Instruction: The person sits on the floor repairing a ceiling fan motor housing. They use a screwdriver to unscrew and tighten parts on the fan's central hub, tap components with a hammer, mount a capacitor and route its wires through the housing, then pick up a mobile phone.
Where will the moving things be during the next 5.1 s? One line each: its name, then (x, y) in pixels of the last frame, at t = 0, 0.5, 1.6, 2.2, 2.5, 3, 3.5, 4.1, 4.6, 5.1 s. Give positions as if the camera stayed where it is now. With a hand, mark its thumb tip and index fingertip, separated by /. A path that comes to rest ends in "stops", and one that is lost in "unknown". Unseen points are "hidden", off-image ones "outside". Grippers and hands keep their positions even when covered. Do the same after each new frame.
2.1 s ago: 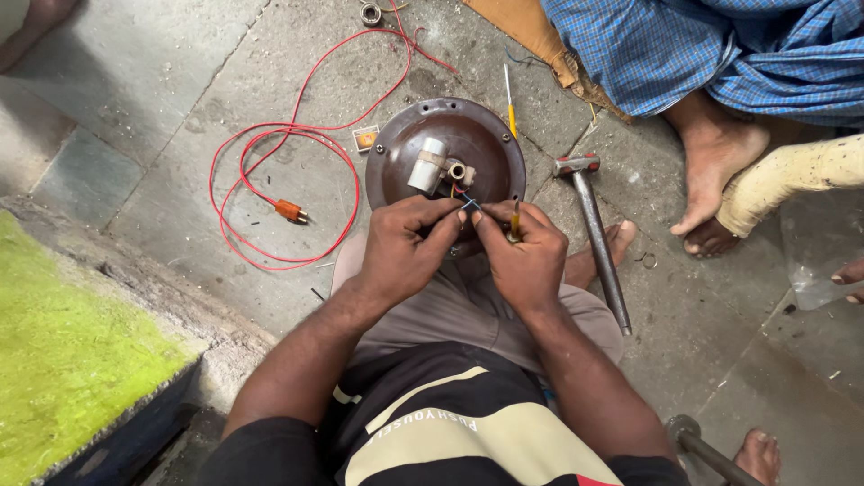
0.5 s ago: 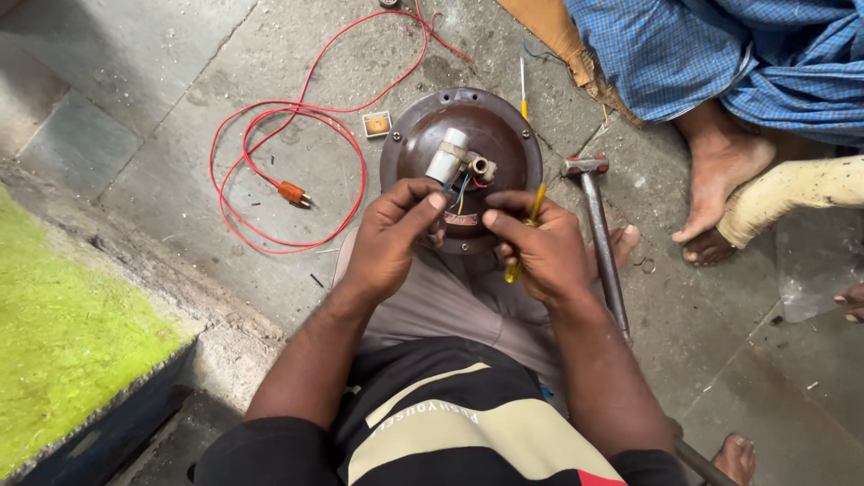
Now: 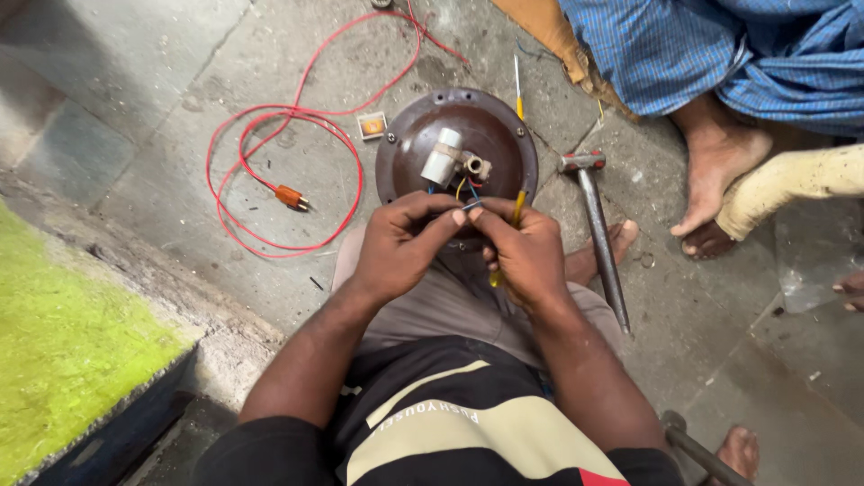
yellow-handled tester screwdriver: (510, 236) (528, 236) (512, 240) (512, 234) (527, 253) (513, 245) (522, 246) (524, 243) (512, 226) (510, 223)
left hand: (457, 218)/(463, 210) (473, 217)/(477, 201) (462, 225)/(468, 211) (464, 224)/(470, 210) (465, 222)/(470, 208) (465, 218)/(470, 205) (468, 220)/(472, 208) (465, 223)/(468, 206) (453, 217)/(472, 186) (462, 216)/(475, 199)
right hand: (475, 212)/(470, 209) (490, 220)/(492, 211) (489, 217)/(500, 207) (486, 220)/(487, 219) (505, 217)/(498, 214) (481, 220)/(483, 210) (488, 224)/(496, 212) (486, 224)/(492, 208) (483, 213)/(488, 208) (485, 213)/(492, 208)

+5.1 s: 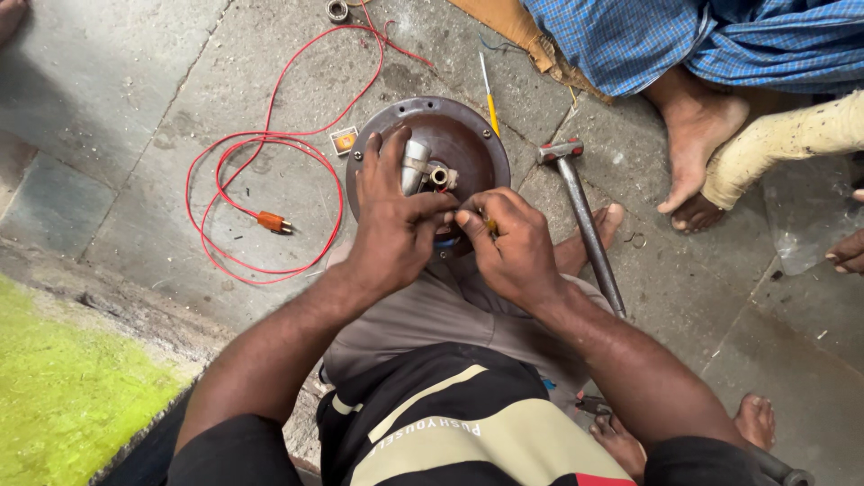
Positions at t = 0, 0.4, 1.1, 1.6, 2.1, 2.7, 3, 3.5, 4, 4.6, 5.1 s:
yellow-handled tester screwdriver: (490, 223) (502, 211) (517, 233) (600, 155) (553, 208) (560, 206) (554, 214) (540, 207) hidden hidden hidden
black smartphone: hidden hidden hidden outside outside outside outside (253, 472) (252, 476) (302, 382) (472, 241)
thin fan motor wires: (450, 207) (456, 200) (455, 220) (423, 203) stops
left hand: (442, 221)/(453, 203) (451, 220)/(459, 199) (467, 210)/(473, 190) (460, 216)/(449, 198) outside (316, 479)/outside (313, 465)/outside (305, 464)/(248, 475) (289, 446)/outside (333, 441)/(304, 379) (485, 303)/(432, 221)
right hand: (463, 215)/(471, 210) (472, 207)/(474, 222) (500, 197)/(500, 217) (583, 81)/(570, 95) (523, 166)/(526, 180) (533, 165)/(534, 177) (535, 179)/(535, 186) (512, 187)/(512, 191) (520, 192)/(519, 190) (508, 328)/(476, 308) (533, 255)/(465, 251)

